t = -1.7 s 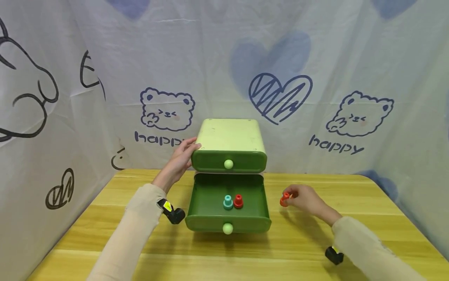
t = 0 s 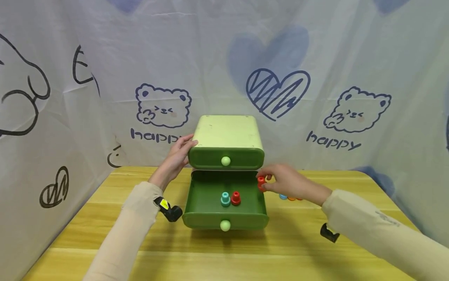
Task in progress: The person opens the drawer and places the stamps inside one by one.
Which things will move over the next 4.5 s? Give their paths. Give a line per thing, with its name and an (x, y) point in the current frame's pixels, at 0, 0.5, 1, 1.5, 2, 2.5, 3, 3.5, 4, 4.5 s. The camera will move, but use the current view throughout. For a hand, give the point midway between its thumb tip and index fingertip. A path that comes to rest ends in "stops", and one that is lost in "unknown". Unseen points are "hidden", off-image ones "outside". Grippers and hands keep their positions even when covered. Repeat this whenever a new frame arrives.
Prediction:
green middle drawer: (226, 205) (226, 205) (226, 205) (226, 205) (226, 205) (226, 205) (226, 205) (226, 204) (226, 200) (227, 193)
red stamp: (262, 183) (249, 191) (241, 196) stops
right hand: (256, 181) (245, 187) (239, 194) (238, 193) (235, 186) (240, 206) (230, 227) (220, 230) (220, 219) (222, 205)

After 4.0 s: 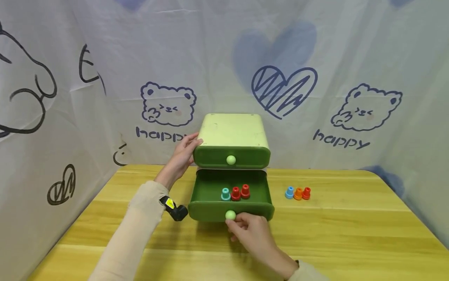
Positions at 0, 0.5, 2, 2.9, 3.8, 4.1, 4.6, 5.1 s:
green middle drawer: (231, 199) (232, 192) (231, 179) stops
right hand: (226, 219) (227, 205) (227, 184) (228, 182) (229, 189) (230, 198) stops

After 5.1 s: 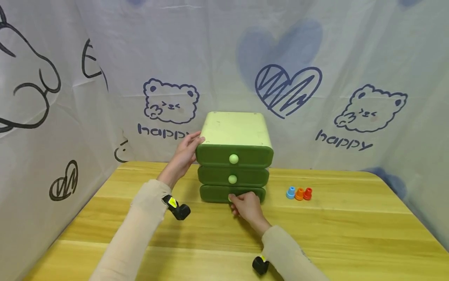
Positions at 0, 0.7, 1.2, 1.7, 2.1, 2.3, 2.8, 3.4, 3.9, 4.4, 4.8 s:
green bottom drawer: (229, 194) (230, 196) (231, 200) (231, 205) (232, 210) (232, 211) (233, 216) (232, 219) stops
right hand: (229, 199) (229, 203) (229, 209) (228, 216) (228, 226) (228, 229) (229, 238) (227, 246) (239, 237) (269, 196) (286, 188)

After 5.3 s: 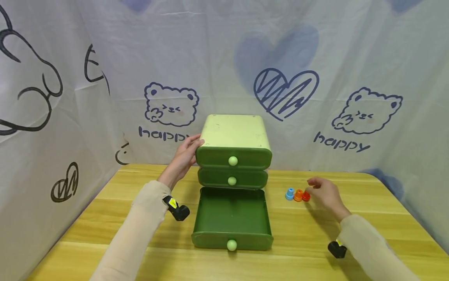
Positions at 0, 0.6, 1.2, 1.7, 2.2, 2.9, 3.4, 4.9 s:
red stamp: (306, 196) (308, 195) (310, 191) (303, 182) (286, 187) (262, 198) (244, 212) (227, 217)
right hand: (301, 184) (300, 192) (303, 188) (297, 177) (279, 184) (256, 194) (241, 208) (226, 210)

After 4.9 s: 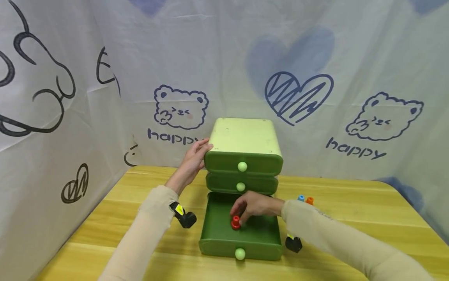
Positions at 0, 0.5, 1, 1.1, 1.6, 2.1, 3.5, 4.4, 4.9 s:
orange stamp: (310, 201) (310, 201) (310, 201) (310, 201) (310, 201) (310, 201) (310, 204) (311, 200) (301, 202)
right hand: (234, 216) (243, 204) (270, 193) (276, 192) (298, 187) (305, 193) (303, 200) (304, 195) (295, 198)

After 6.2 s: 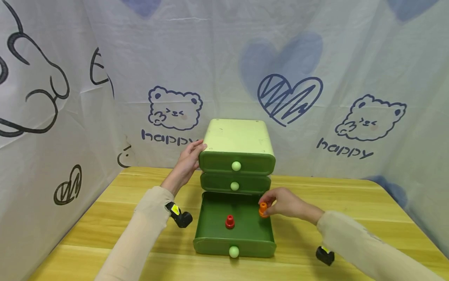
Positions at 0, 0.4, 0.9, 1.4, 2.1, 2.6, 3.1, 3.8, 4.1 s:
orange stamp: (263, 209) (253, 216) (243, 222) (238, 219) stops
right hand: (258, 206) (249, 212) (240, 217) (236, 215) (236, 214) (253, 200) (283, 196) (289, 193) (287, 194)

